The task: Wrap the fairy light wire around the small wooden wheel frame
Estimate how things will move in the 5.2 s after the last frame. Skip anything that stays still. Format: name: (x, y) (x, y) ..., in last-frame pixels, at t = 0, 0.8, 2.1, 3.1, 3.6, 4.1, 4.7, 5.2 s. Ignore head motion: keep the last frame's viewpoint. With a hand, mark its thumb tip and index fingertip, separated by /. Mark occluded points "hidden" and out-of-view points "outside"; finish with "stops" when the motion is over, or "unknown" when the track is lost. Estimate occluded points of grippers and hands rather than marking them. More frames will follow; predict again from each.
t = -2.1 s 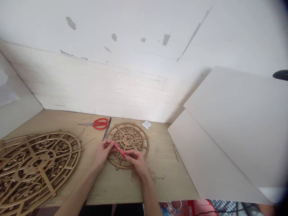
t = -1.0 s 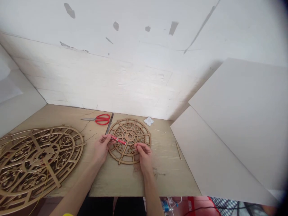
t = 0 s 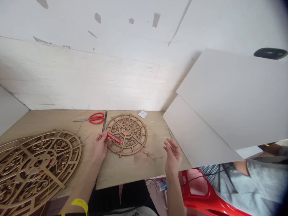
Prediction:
red glue tube: (114, 138) (113, 140) (106, 152) (105, 150) (102, 151) (100, 150) (101, 149) (103, 149)
left hand: (108, 132)/(107, 134) (108, 132)/(107, 135) (114, 136)/(116, 136) (108, 134)/(110, 134) (105, 135)/(109, 136) (104, 136)/(108, 136) (103, 137)/(105, 138) (105, 135)/(106, 139)
right hand: (167, 144)/(170, 141) (149, 130)/(150, 128) (157, 140)/(157, 143) (155, 140)/(154, 139) (153, 140)/(153, 138) (153, 139)/(153, 137) (150, 137)/(150, 137) (125, 133)/(118, 133)

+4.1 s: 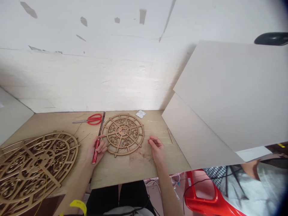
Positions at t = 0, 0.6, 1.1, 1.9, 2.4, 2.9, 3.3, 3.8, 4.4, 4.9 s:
red glue tube: (96, 151) (96, 150) (98, 150) (111, 136) (118, 139) (116, 139) (110, 136) stops
thin copper-colored wire: hidden hidden hidden hidden hidden hidden hidden hidden (128, 125) (140, 121)
left hand: (100, 136)/(103, 136) (99, 137)/(100, 138) (101, 136)/(101, 140) (112, 126)/(110, 125) (119, 128)/(120, 126) (117, 127)/(117, 126) (111, 124)/(114, 125) (110, 123)/(113, 125) (111, 123)/(114, 125) (113, 124)/(112, 128)
right hand: (149, 140)/(150, 137) (146, 137)/(146, 137) (121, 134)/(114, 134) (120, 128)/(119, 129) (122, 126)/(123, 128) (120, 127)/(122, 129) (140, 120)/(139, 121) (132, 136)/(127, 137) (128, 124)/(127, 125) (140, 121)/(139, 121)

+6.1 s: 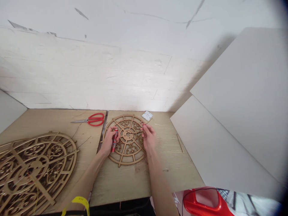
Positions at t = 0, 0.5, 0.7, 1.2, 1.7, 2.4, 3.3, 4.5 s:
red glue tube: (114, 140) (114, 140) (114, 140) (114, 141) (120, 142) (122, 144) (113, 138) (116, 134)
thin copper-colored wire: (144, 125) (139, 127) (138, 128) (133, 130) (126, 134) (126, 134) (157, 129) (129, 140)
left hand: (117, 131)/(117, 129) (117, 132)/(117, 129) (117, 132)/(117, 129) (117, 131)/(117, 130) (124, 133)/(123, 132) (125, 135)/(126, 133) (114, 127)/(112, 127) (114, 126)/(111, 128)
right hand: (143, 126)/(144, 125) (139, 128)/(141, 127) (137, 128)/(139, 128) (133, 129)/(133, 129) (127, 132)/(125, 132) (127, 133)/(125, 133) (157, 127)/(156, 127) (124, 139)/(125, 138)

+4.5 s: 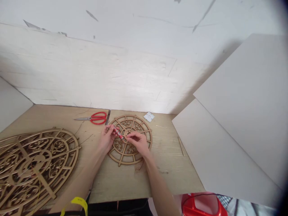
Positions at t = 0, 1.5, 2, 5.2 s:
right hand: (126, 139)/(126, 138) (123, 144)/(121, 139) (123, 143)/(121, 137) unknown

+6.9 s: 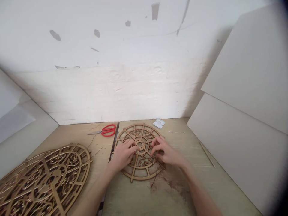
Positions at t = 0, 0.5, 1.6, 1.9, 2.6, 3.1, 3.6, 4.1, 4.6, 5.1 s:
red glue tube: hidden (127, 147) (122, 149) (123, 152) (126, 154) (128, 154) (129, 155) (129, 156) (120, 143) (123, 147)
thin copper-colored wire: (158, 162) (153, 159) (156, 156) (151, 158) (148, 162) stops
left hand: (132, 149)/(138, 150) (130, 145)/(132, 146) (127, 139)/(128, 134) (130, 140)/(129, 139) (131, 146)/(132, 138) (132, 146)/(134, 137) (133, 147)/(136, 140) (133, 145)/(135, 143) (129, 141)/(129, 138) (132, 144)/(133, 145)
right hand: (157, 154)/(151, 158) (149, 150)/(149, 151) (150, 131)/(151, 130) (139, 138)/(138, 138) (133, 143)/(131, 145) (133, 145)/(131, 144) (133, 146)/(132, 146) (137, 143)/(135, 144) (138, 141)/(136, 143) (136, 144)/(134, 145)

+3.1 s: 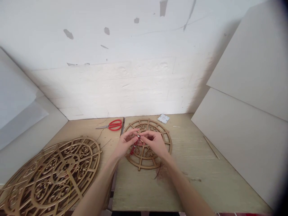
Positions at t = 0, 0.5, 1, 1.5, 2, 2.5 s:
red glue tube: (135, 146) (136, 147) (136, 148) (128, 136) (130, 140) hidden
left hand: (139, 138)/(140, 130) (140, 139)/(142, 133) (140, 138)/(141, 136) (136, 134)/(136, 132) (139, 137)/(139, 138) (138, 137)/(139, 140)

